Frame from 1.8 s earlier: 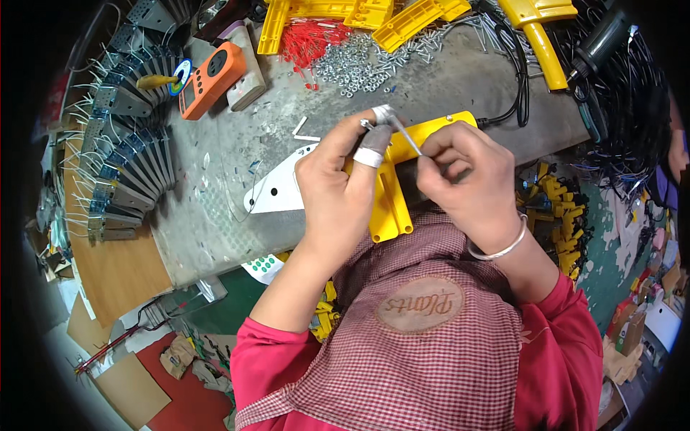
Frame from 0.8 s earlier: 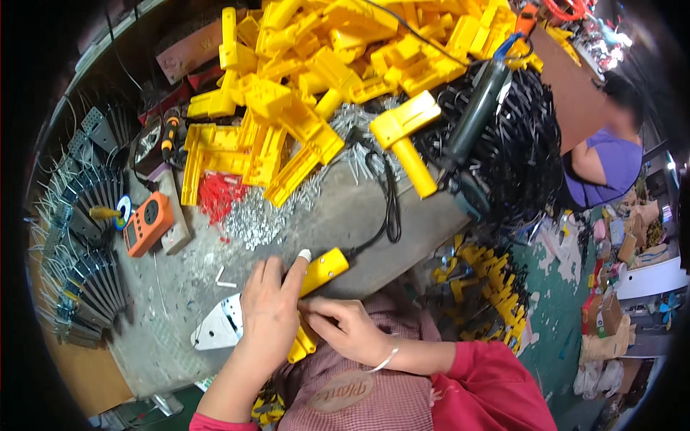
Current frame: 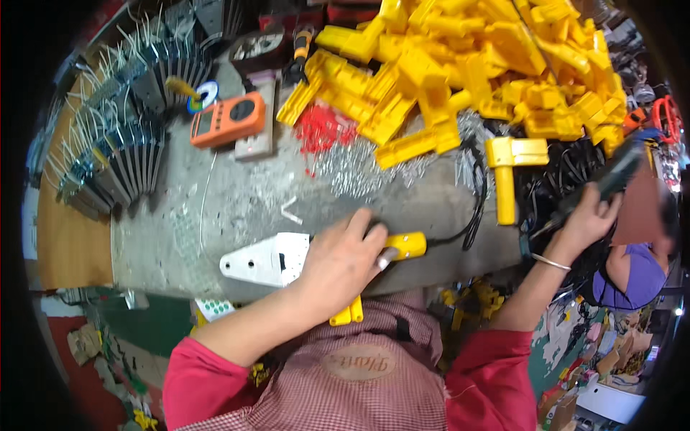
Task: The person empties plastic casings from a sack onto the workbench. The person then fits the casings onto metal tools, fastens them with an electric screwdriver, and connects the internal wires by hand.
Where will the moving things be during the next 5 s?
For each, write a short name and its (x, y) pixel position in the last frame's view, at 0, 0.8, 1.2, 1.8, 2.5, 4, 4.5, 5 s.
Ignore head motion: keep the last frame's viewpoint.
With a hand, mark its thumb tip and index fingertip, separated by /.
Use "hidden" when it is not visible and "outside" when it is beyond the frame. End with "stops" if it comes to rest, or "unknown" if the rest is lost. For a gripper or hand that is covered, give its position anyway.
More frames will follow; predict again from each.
yellow welding tool with metal plate and cord: (323, 259) (330, 253) (327, 247) (346, 247) (342, 209) (347, 215) (333, 261) (331, 261)
dark green electric screwdriver: (599, 189) (523, 224) (527, 247) (514, 213) (507, 195) (497, 296) (505, 206) (495, 216)
left hand: (378, 254)/(378, 235) (395, 253)/(401, 238) (389, 251)/(394, 238) (350, 313)/(371, 289) (354, 277)/(374, 239) (364, 289)/(378, 253) (324, 292)/(309, 239) (320, 290)/(306, 242)
right hand: (592, 181)/(612, 184) (545, 284)/(476, 183) (545, 309)/(498, 203) (564, 300)/(463, 123) (402, 248)/(353, 166) (427, 349)/(383, 280) (536, 196)/(507, 169) (527, 198)/(499, 176)

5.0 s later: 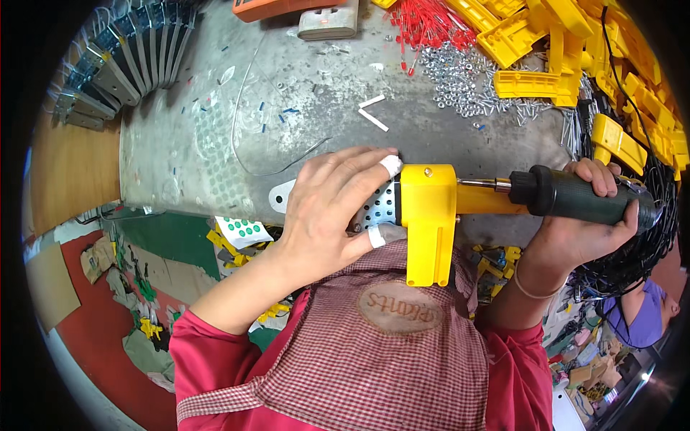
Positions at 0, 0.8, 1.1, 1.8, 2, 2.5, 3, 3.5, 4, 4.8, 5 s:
dark green electric screwdriver: (577, 197) (566, 235) (571, 233) (568, 238) (569, 237) (572, 242) (561, 237) (564, 237) (560, 234) (569, 233) (585, 219)
left hand: (395, 230)/(393, 162) (390, 219)/(389, 164) (397, 224)/(391, 160) (399, 221)/(393, 157) (387, 174)/(400, 125) (388, 109)/(418, 96) (396, 114)/(420, 79) (376, 227)/(366, 220) (382, 222)/(379, 205) (378, 197)/(384, 175) (405, 130)/(406, 122)
right hand: (635, 210)/(620, 172) (623, 249)/(614, 210) (625, 251)/(615, 210) (620, 252)/(609, 211) (616, 251)/(606, 204) (613, 248)/(602, 204) (616, 241)/(606, 199) (620, 248)/(610, 211) (622, 249)/(612, 214) (624, 254)/(615, 206) (641, 236)/(631, 189)

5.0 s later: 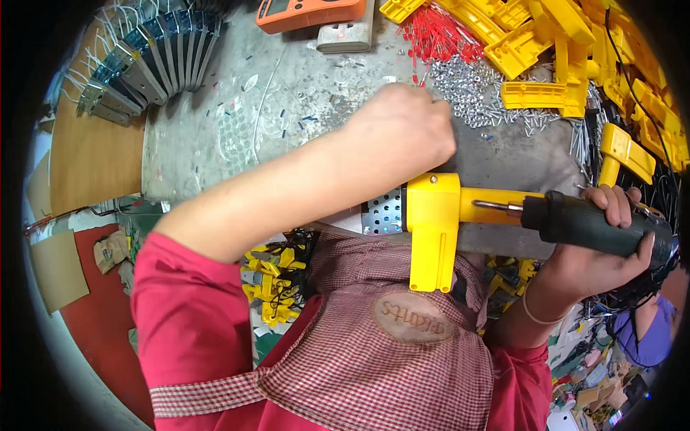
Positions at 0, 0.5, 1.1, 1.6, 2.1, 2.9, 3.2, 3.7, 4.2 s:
yellow welding tool with metal plate and cord: (429, 205) (436, 205) (438, 206) (412, 217) (408, 206) (253, 213) (237, 105) (231, 108) (231, 108)
dark green electric screwdriver: (591, 225) (584, 213) (588, 207) (576, 226) (645, 241) (675, 246) stops
metal heating plate with two white wires: hidden hidden hidden hidden hidden hidden hidden (145, 74) (284, 145)
left hand: (419, 138)/(421, 131) (381, 202)/(369, 192) (388, 202)/(386, 186) (368, 204)/(370, 193) (376, 241)/(364, 166) (243, 186)/(221, 160) (213, 129)/(201, 113) (158, 75)/(130, 76) (277, 139)/(257, 91)
right hand: (649, 246)/(639, 197) (640, 230)/(627, 190) (638, 196)/(619, 171) (640, 223)/(613, 186) (633, 244)/(654, 243) (591, 12)/outside outside outside (587, 95)/(587, 80)

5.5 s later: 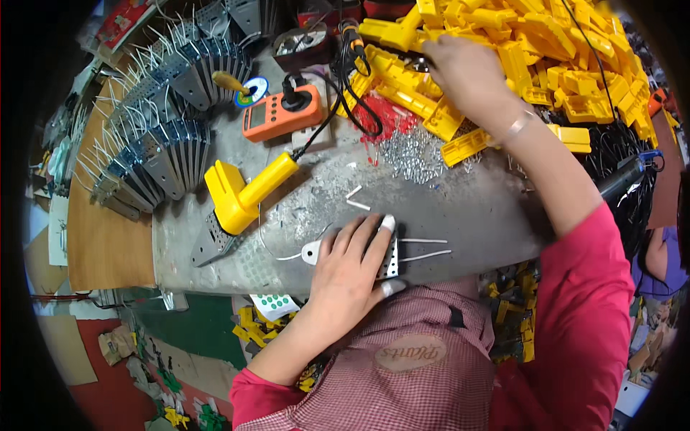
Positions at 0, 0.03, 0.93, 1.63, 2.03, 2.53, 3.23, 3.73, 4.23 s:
yellow plastic casing half: (569, 139) (569, 139) (569, 139) (420, 256) (403, 224) (393, 219) (393, 213) (419, 242) (436, 240)
metal heating plate with two white wires: (372, 256) (371, 256) (344, 259) (368, 249) stops
black plastic spacer: (423, 62) (416, 69) hidden (420, 238) stops
long silver screw: hidden hidden hidden hidden hidden (527, 185) (465, 213) hidden hidden
long silver screw: hidden hidden hidden hidden hidden hidden (469, 232) (462, 227) (455, 222)
left hand: (383, 284)/(386, 223) (386, 282)/(385, 220) (411, 271)/(422, 222) (411, 307)/(396, 236) (353, 256)/(355, 202) (364, 245)/(377, 204) (411, 257)/(399, 205) (428, 256)/(412, 206) (423, 243)/(413, 200)
right hand: (436, 64)/(438, 63) (435, 66)/(438, 65) (505, 208)/(514, 183) (487, 260)/(486, 247) (518, 201)/(522, 193) (527, 173)/(532, 148) (484, 208)/(484, 197) (462, 229)/(463, 206) (479, 204)/(494, 192)

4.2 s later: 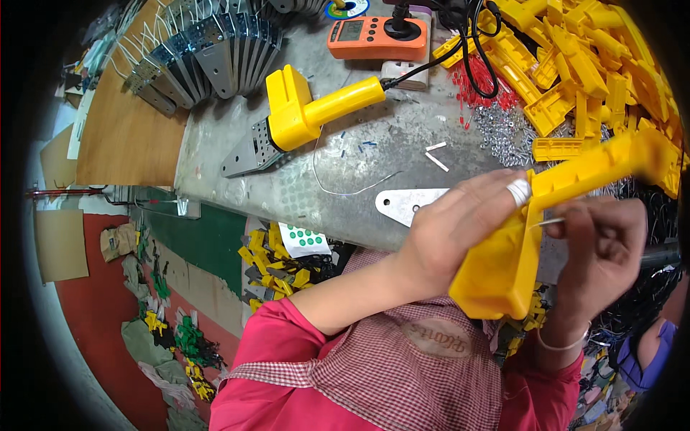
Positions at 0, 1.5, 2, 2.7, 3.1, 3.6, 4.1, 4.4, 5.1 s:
dark green electric screwdriver: (660, 256) (660, 256) (653, 257) (608, 240) (602, 235) (597, 242) stops
yellow plastic casing half: (515, 232) (512, 216) (505, 224) (505, 225) (502, 229) (505, 224) stops
metal heating plate with two white wires: (415, 205) (404, 212) (387, 207) (403, 208) (407, 210) (445, 223) stops
left hand: (499, 230)/(514, 181) (477, 248)/(521, 213) (469, 262)/(521, 225) (471, 255)/(528, 199) (475, 262)/(529, 199) (430, 156)/(482, 122) (456, 154)/(455, 148) (464, 204)/(463, 191) (465, 225)/(468, 212)
right hand: (579, 214)/(595, 210) (504, 259)/(528, 231) (629, 253)/(658, 267) (647, 246)/(634, 214) (636, 238)/(622, 214) (633, 247)/(622, 217) (634, 245)/(624, 215) (634, 243)/(623, 215) (634, 242)/(622, 222)

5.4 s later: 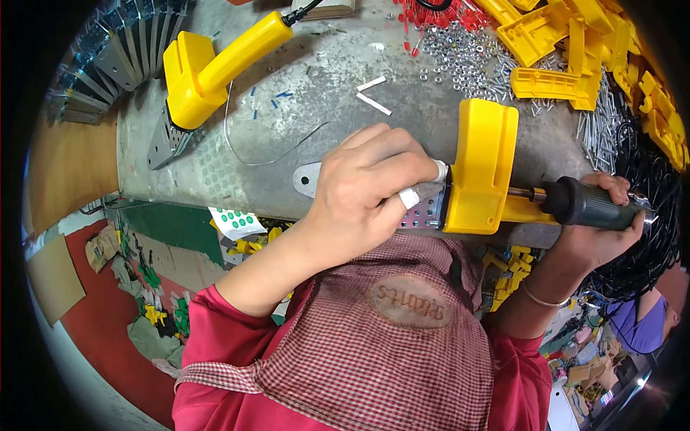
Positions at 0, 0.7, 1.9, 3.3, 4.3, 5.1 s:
dark green electric screwdriver: (593, 206) (595, 249) (588, 248) (590, 240) (586, 247) (642, 203)
yellow plastic casing half: (481, 185) (477, 184) (463, 176) (475, 181) (478, 182) (518, 159)
metal heating plate with two white wires: (401, 196) (397, 193) (394, 188) (377, 171) (383, 169) (331, 187)
black plastic spacer: (446, 198) (444, 191) (426, 188) (442, 187) (443, 192) (404, 190)
left hand: (419, 188)/(425, 172) (432, 224)/(444, 153) (425, 217)/(437, 147) (404, 218)/(399, 210) (416, 221)/(411, 213) (342, 183)/(295, 125)
right hand: (639, 212)/(625, 186) (641, 270)/(637, 233) (632, 272)/(629, 235) (634, 264)/(629, 231) (632, 272)/(626, 241) (572, 168)/(567, 165)

